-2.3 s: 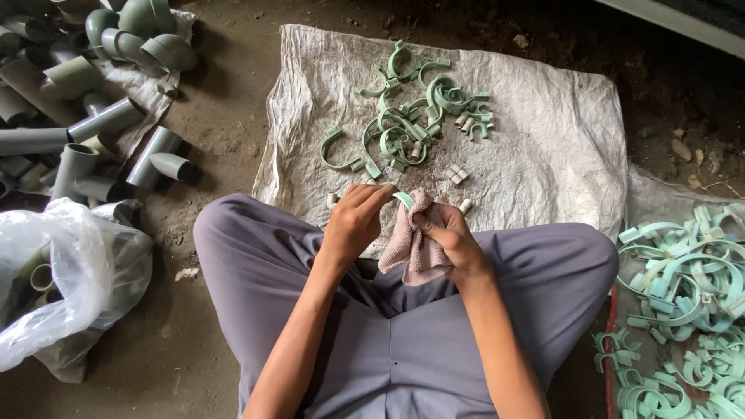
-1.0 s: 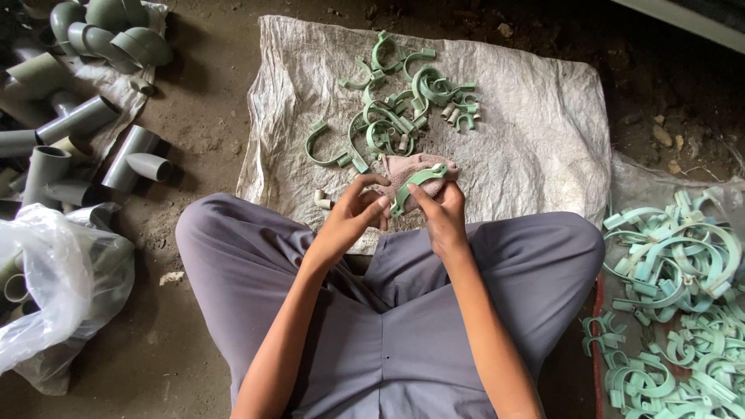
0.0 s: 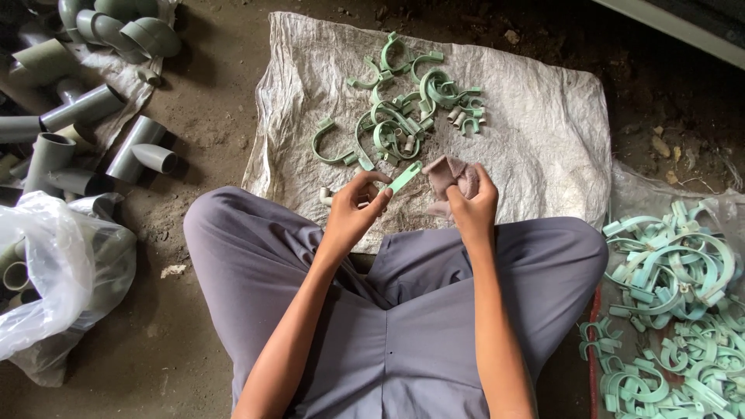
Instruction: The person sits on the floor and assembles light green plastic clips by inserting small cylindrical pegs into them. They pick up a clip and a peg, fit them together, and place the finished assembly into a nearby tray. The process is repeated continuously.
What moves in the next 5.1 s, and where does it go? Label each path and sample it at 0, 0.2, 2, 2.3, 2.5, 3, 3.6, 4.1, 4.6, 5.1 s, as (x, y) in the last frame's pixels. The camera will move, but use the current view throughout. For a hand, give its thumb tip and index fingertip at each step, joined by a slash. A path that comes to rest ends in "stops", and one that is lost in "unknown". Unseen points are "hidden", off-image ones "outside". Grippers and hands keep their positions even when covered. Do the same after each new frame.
pink cloth rag: (448, 180) (454, 183) (542, 372) (572, 388) (712, 404) (635, 268) (545, 197) (486, 150) (479, 126) (480, 127)
medium light green pipe clip: (405, 178) (409, 181) (607, 337) (613, 374) outside hidden hidden hidden hidden hidden
right hand: (451, 197)/(467, 171) (456, 188)/(469, 162) (584, 372)/(584, 343) (611, 388)/(603, 382) outside (665, 258)/(668, 250) (473, 162)/(471, 153) (486, 144)/(490, 137) (464, 129)/(491, 113) (467, 131)/(490, 114)

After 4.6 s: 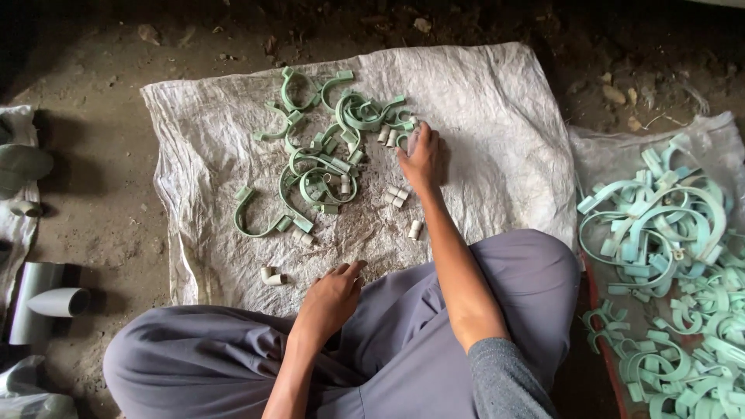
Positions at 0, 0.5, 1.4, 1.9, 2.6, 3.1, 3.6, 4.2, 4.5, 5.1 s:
pink cloth rag: (412, 142) (411, 148) (366, 304) (375, 286) (371, 280) (375, 282) (388, 276) (396, 263) (385, 278) (359, 341)
small light green pipe clip: (403, 139) (406, 130) (343, 276) (331, 258) (349, 272) (351, 276) (349, 272) (357, 278) (355, 278) (332, 309)
left hand: (358, 283)/(363, 267) (356, 289)/(362, 273) (341, 306)/(334, 269) (330, 284)/(317, 258) (352, 290)/(342, 273) (353, 294)/(346, 280) (351, 295)/(343, 277) (337, 292)/(347, 291) (337, 292)/(345, 291) (334, 334)/(320, 311)
right hand: (398, 149)/(421, 124) (398, 156)/(418, 131) (359, 301)/(349, 266) (373, 267)/(369, 239) (362, 265)/(356, 267) (365, 271)/(356, 274) (384, 267)/(369, 270) (392, 259)/(379, 259) (381, 270)/(368, 268) (352, 324)/(334, 333)

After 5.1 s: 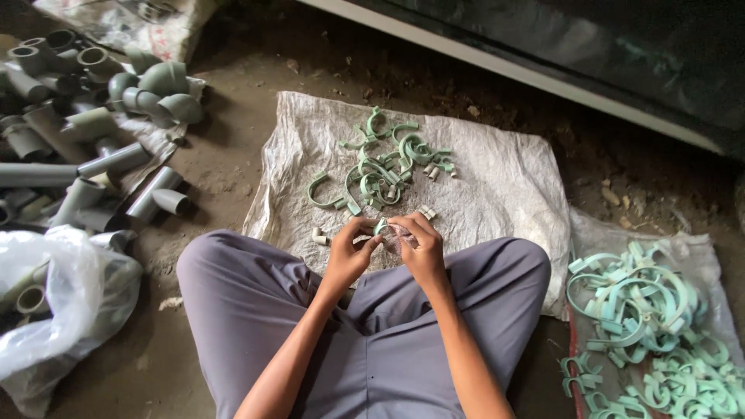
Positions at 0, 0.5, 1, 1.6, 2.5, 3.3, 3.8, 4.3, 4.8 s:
pink cloth rag: (398, 237) (402, 258) (417, 252) (400, 219) (405, 219) (399, 226) (395, 232) (404, 229) (410, 239)
small light green pipe clip: (381, 227) (379, 240) (399, 236) (390, 201) (392, 208) (388, 216) (384, 222) (390, 210) (404, 212)
left hand: (380, 236)/(375, 221) (379, 253)/(373, 238) (396, 246)/(397, 231) (387, 207)/(385, 192) (389, 214)/(386, 205) (390, 219)/(388, 207) (387, 225)/(388, 213) (393, 229)/(391, 215) (359, 230)/(363, 207)
right hand: (396, 228)/(387, 223) (399, 243)/(394, 238) (412, 231)/(411, 221) (389, 207)/(391, 196) (409, 206)/(404, 202) (400, 219)/(388, 214) (401, 229)/(385, 222) (403, 199)/(396, 190) (409, 208)/(405, 204)

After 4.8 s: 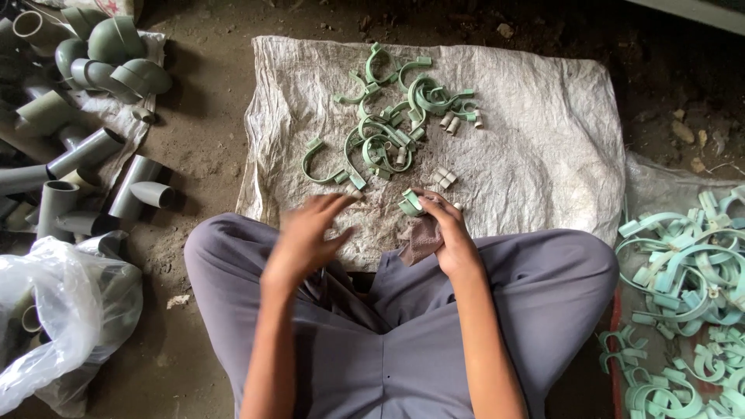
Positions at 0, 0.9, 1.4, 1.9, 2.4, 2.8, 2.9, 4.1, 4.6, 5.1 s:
pink cloth rag: (420, 239) (398, 234) (400, 229) (397, 229) (432, 220) (431, 220) (420, 220) (402, 246) (406, 241) (410, 240)
small light green pipe clip: (411, 204) (396, 201) (379, 204) (390, 211) (394, 216) (387, 215) (384, 213) (386, 217) (397, 221) (391, 211)
left hand: (356, 231)/(359, 200) (391, 213)/(383, 198) (377, 211)/(373, 195) (384, 226)/(384, 209) (391, 226)/(390, 216) (387, 224)/(382, 212) (385, 222)/(380, 211) (385, 227)/(380, 214) (388, 226)/(392, 220) (389, 228)/(397, 210)
right hand: (417, 201)/(412, 191) (399, 206)/(401, 206) (411, 204)/(414, 201) (393, 221)/(386, 226) (428, 203)/(421, 205) (423, 204)/(414, 210) (421, 209)/(411, 219) (383, 224)/(388, 205) (393, 232)/(401, 220) (393, 226)/(406, 211)

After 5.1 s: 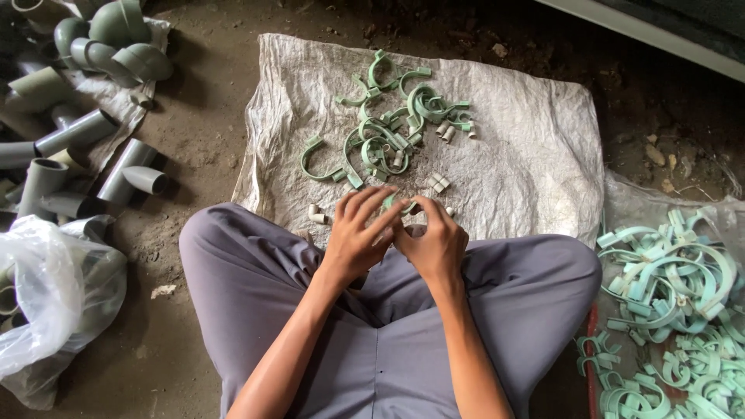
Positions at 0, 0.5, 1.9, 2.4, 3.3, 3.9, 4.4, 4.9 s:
pink cloth rag: (413, 232) (634, 301) (581, 399) (574, 399) (561, 389) (581, 390) (550, 186) (423, 184)
small light green pipe clip: (396, 204) (669, 239) (599, 368) (595, 366) (586, 359) (593, 352) hidden hidden
left hand: (394, 219)/(405, 200) (394, 219)/(403, 190) (422, 237)/(441, 213) (411, 237)/(431, 208) (407, 237)/(425, 205) (410, 236)/(427, 204) (390, 239)/(407, 218) (339, 193)/(339, 167)
right hand: (397, 218)/(411, 204) (673, 261)/(680, 260) (610, 375)/(603, 365) (601, 391)/(601, 365) (568, 353)/(565, 363) (596, 362)/(616, 376) (522, 191)/(555, 155) (456, 170)/(457, 170)

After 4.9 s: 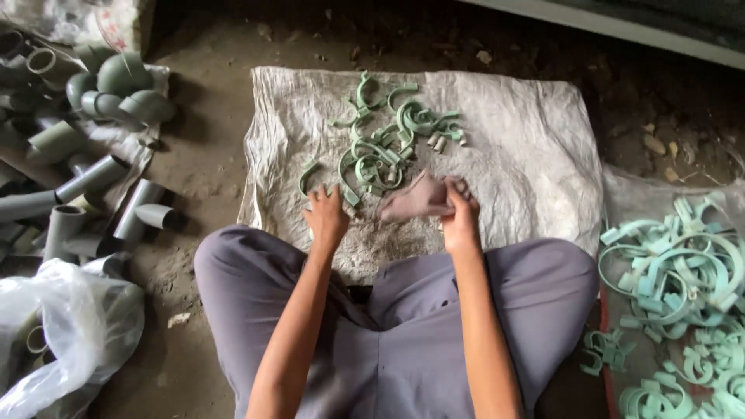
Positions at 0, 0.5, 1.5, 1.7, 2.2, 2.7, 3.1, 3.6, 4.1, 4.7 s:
pink cloth rag: (417, 198) (433, 198) (428, 187) (432, 186) (444, 189) (458, 185) (463, 204) (403, 217) (401, 236) (406, 231)
large light green pipe clip: (312, 182) (319, 184) (399, 206) (402, 205) (404, 200) (421, 208) (380, 187) (387, 193) (399, 199) (400, 194)
left hand: (339, 212)/(338, 187) (324, 207)/(323, 181) (370, 217)/(371, 193) (374, 219)/(376, 199) (376, 213)/(382, 204) (388, 225)/(393, 224) (358, 209)/(371, 202) (367, 215)/(384, 209) (373, 221)/(388, 211) (375, 221)/(390, 212)
right hand: (447, 182)/(448, 181) (457, 182)/(454, 178) (430, 191)/(447, 169) (429, 193)/(449, 170) (436, 195)/(460, 169) (459, 188)/(479, 168) (494, 188)/(483, 189) (410, 206)/(408, 195) (391, 219)/(387, 215) (393, 225)/(387, 220)

